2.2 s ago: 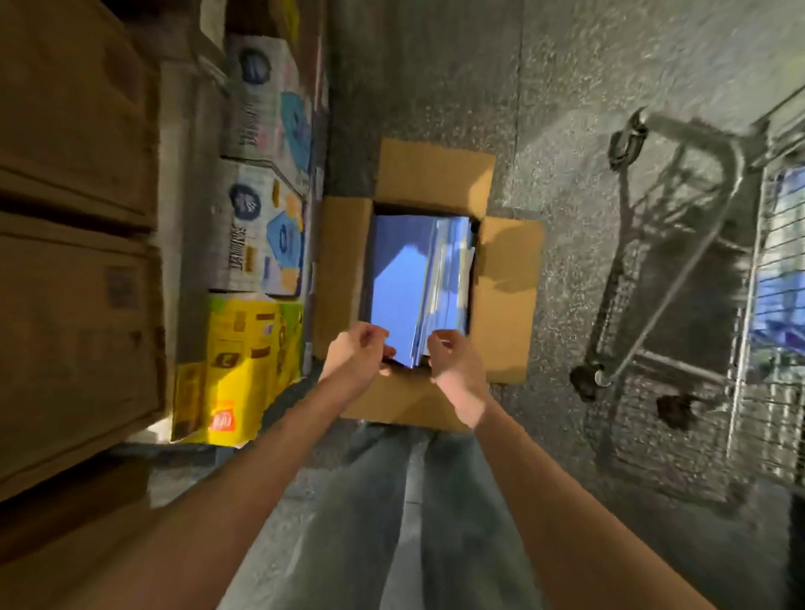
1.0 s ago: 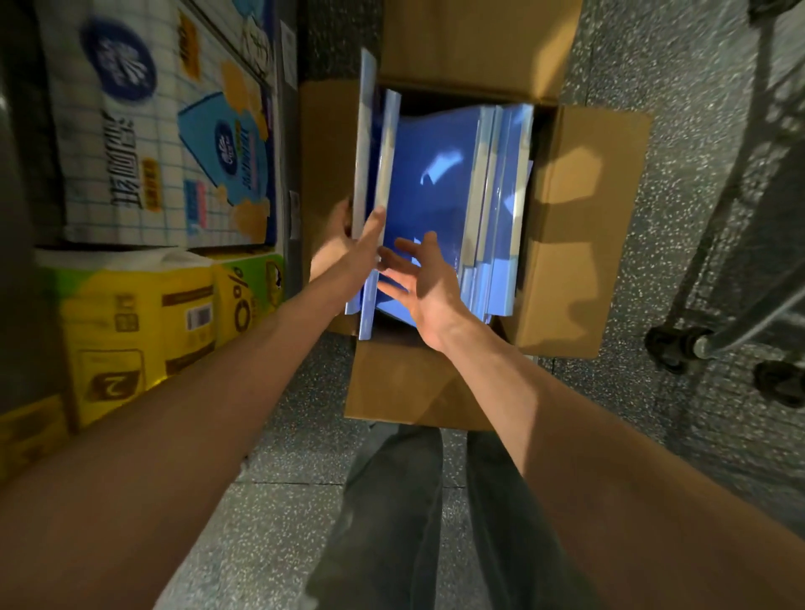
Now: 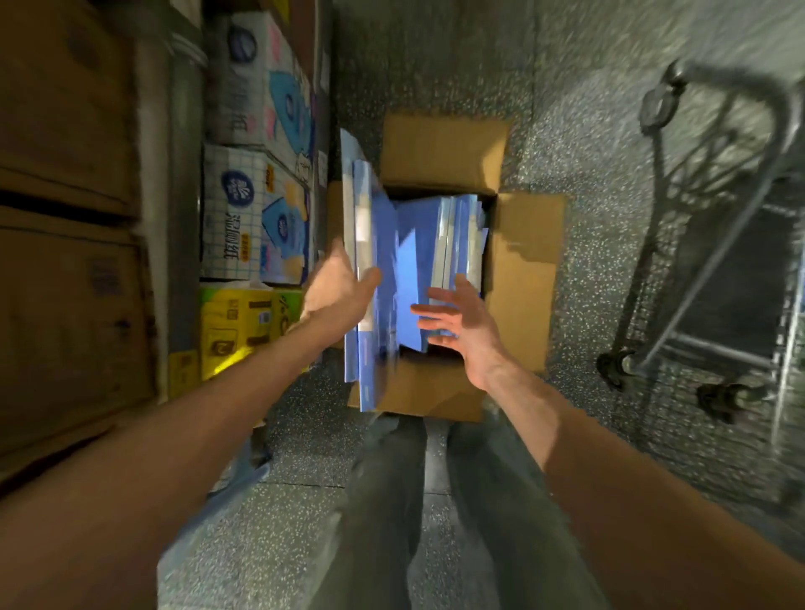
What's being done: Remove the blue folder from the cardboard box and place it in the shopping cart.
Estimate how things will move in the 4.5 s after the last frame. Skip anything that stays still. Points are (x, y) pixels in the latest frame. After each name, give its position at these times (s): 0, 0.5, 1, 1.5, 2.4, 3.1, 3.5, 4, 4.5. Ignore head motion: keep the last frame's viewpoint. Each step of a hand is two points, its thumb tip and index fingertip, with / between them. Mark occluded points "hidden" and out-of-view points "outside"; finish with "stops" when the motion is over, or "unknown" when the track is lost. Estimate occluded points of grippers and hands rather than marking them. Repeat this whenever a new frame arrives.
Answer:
pair of blue folders: (369, 270) (550, 334) hidden hidden hidden outside outside outside outside
left hand: (376, 265)/(337, 246) (546, 291)/(489, 227) unknown
right hand: (453, 279)/(425, 302) (723, 294)/(644, 276) unknown

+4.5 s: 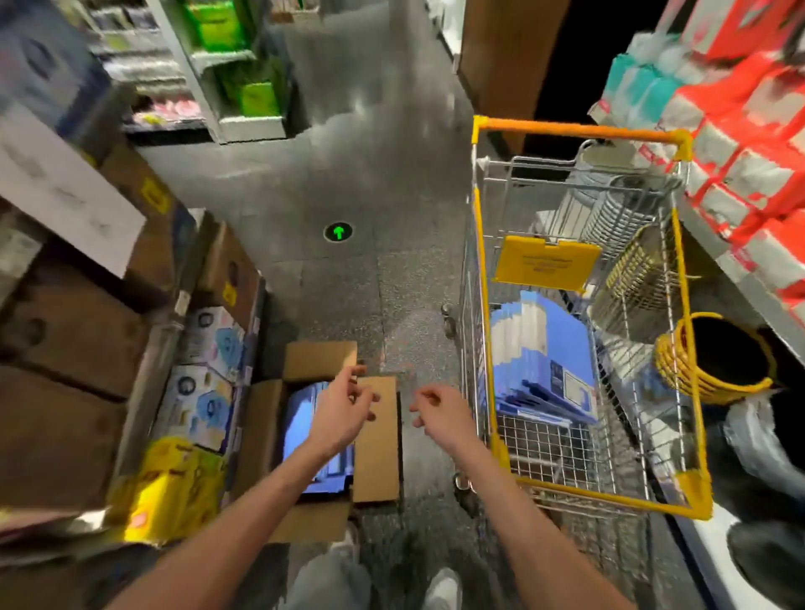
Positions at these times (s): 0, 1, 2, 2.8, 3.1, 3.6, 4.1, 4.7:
pair of blue folders: (302, 428) (302, 428) (287, 427) (264, 427) (260, 427) (261, 425) (248, 424) (263, 404)
left hand: (370, 387)/(367, 372) (246, 438)/(249, 440) (272, 440)/(274, 444) (261, 436)/(261, 438) (257, 435)/(258, 436) (266, 433)/(259, 433) (253, 430)/(244, 433) (241, 391)/(230, 406)
right hand: (417, 395)/(411, 398) (283, 444)/(280, 451) (284, 447)/(295, 446) (294, 439)/(314, 435) (288, 436)/(308, 431) (281, 430)/(270, 441) (281, 434)/(277, 447) (307, 421)/(314, 433)

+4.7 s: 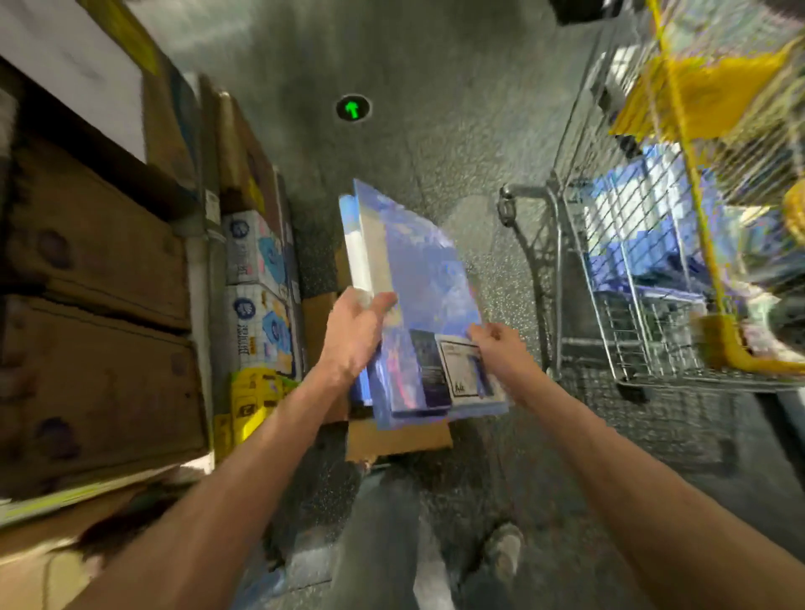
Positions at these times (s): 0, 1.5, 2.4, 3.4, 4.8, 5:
pair of blue folders: (418, 308) outside (731, 180) (710, 215) stops
left hand: (390, 294)/(379, 314) outside (779, 153)/(766, 143) (685, 199)/(695, 198) (382, 346)/(385, 347) (374, 350)/(378, 350)
right hand: (466, 324)/(469, 337) outside outside (761, 208)/(757, 219) (428, 326)/(428, 346) (413, 338)/(411, 350)

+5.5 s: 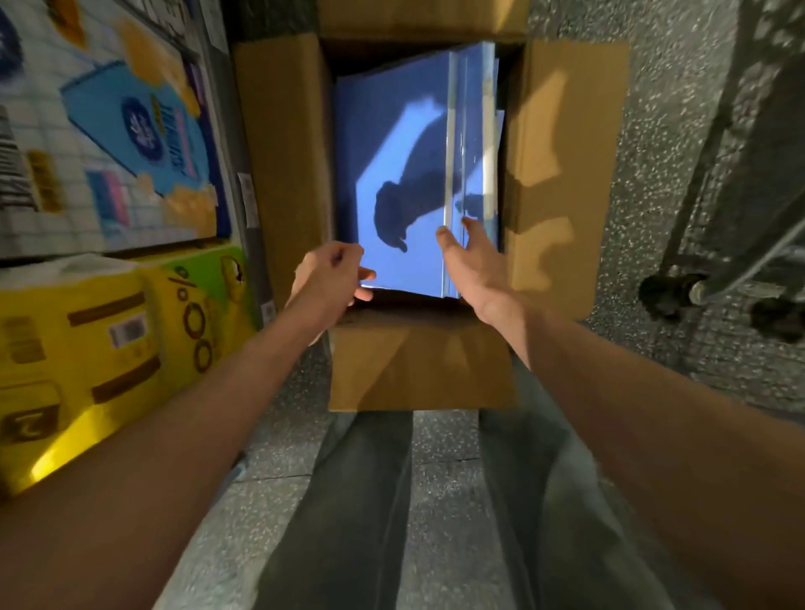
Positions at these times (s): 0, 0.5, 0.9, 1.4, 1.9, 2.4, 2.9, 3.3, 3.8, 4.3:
pair of blue folders: (400, 176) (388, 173) (328, 170) (327, 194) (701, 216) hidden hidden hidden hidden hidden
left hand: (356, 242)/(363, 247) (352, 216)/(351, 219) (351, 199)/(306, 187) (350, 206)/(310, 206) unknown
right hand: (443, 224)/(465, 214) (448, 193)/(424, 213) (397, 204)/(347, 231) (454, 251)/(426, 285) unknown

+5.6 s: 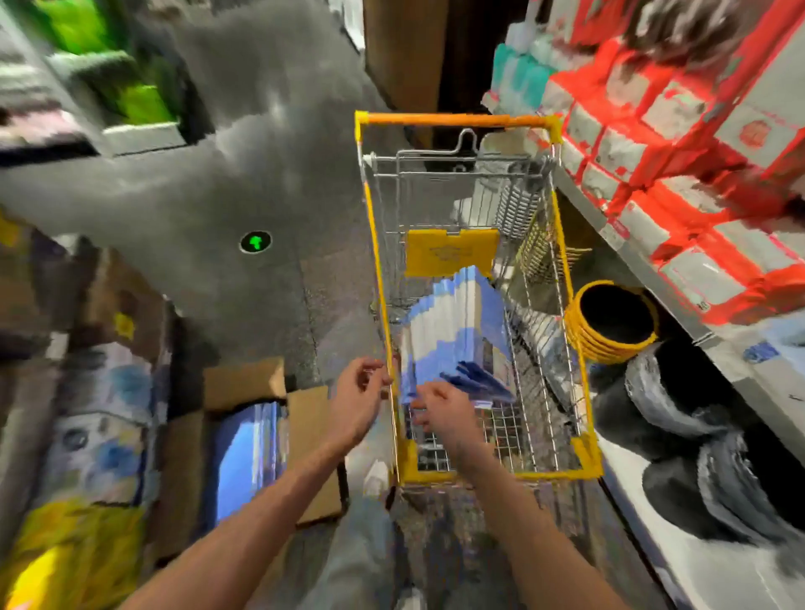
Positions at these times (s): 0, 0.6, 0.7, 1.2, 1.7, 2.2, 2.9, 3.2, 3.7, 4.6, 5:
pair of blue folders: (239, 459) (239, 459) (239, 459) (239, 459) (239, 459) (228, 455) (190, 458) (185, 452) (168, 408) (248, 472) (433, 446)
left hand: (376, 372)/(384, 371) (155, 533)/(166, 526) (142, 522)/(151, 516) (143, 470)/(146, 468) (211, 473)/(215, 472) (215, 460)/(219, 459) (187, 460)/(183, 460) (176, 449)/(171, 449) (119, 398)/(122, 403) (129, 474)/(145, 479) (391, 424)/(386, 436)
right hand: (424, 394)/(416, 406) (220, 514)/(209, 536) (199, 509)/(186, 530) (172, 472)/(171, 486) (238, 459)/(251, 458) (248, 452)/(235, 463) (217, 461)/(208, 473) (213, 456)/(212, 469) (202, 412)/(219, 418) (294, 492)/(328, 483) (495, 480)/(495, 502)

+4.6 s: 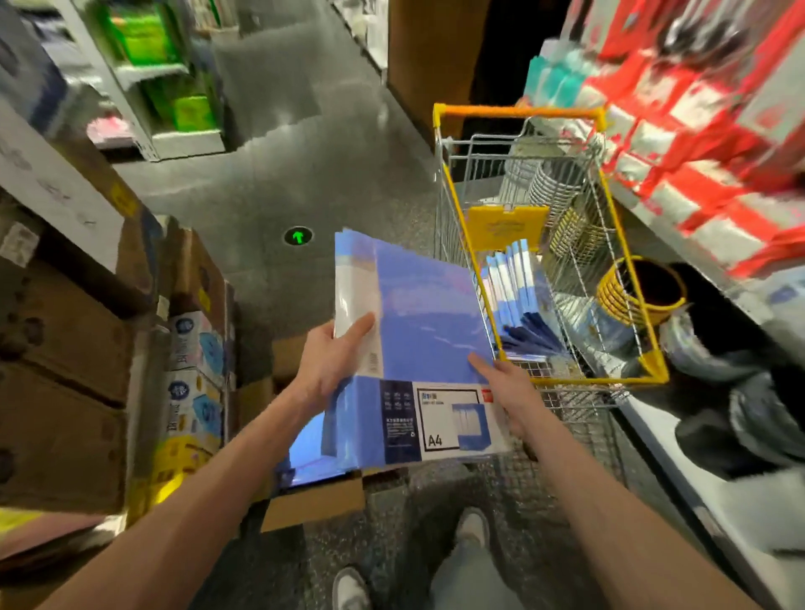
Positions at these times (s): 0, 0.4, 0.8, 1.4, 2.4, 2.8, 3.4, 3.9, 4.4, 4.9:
pair of blue folders: (415, 352) (549, 340) (579, 303) (557, 272) (544, 281) (544, 281) (544, 281) hidden hidden hidden
left hand: (372, 318)/(371, 331) (544, 297)/(535, 312) (597, 257)/(578, 279) (573, 240)/(554, 256) (537, 228)/(539, 229) (446, 276)/(451, 279) (307, 413)/(311, 418) (268, 414)/(273, 418) (290, 426)/(294, 429) (295, 435)/(296, 437)
right hand: (467, 353)/(473, 364) (607, 358)/(608, 376) (655, 337)/(655, 343) (636, 310)/(632, 311) (561, 285)/(555, 289) (498, 304)/(495, 308) (365, 409)/(362, 421) (301, 419)/(303, 425) (321, 427)/(326, 430) (331, 422)/(340, 425)

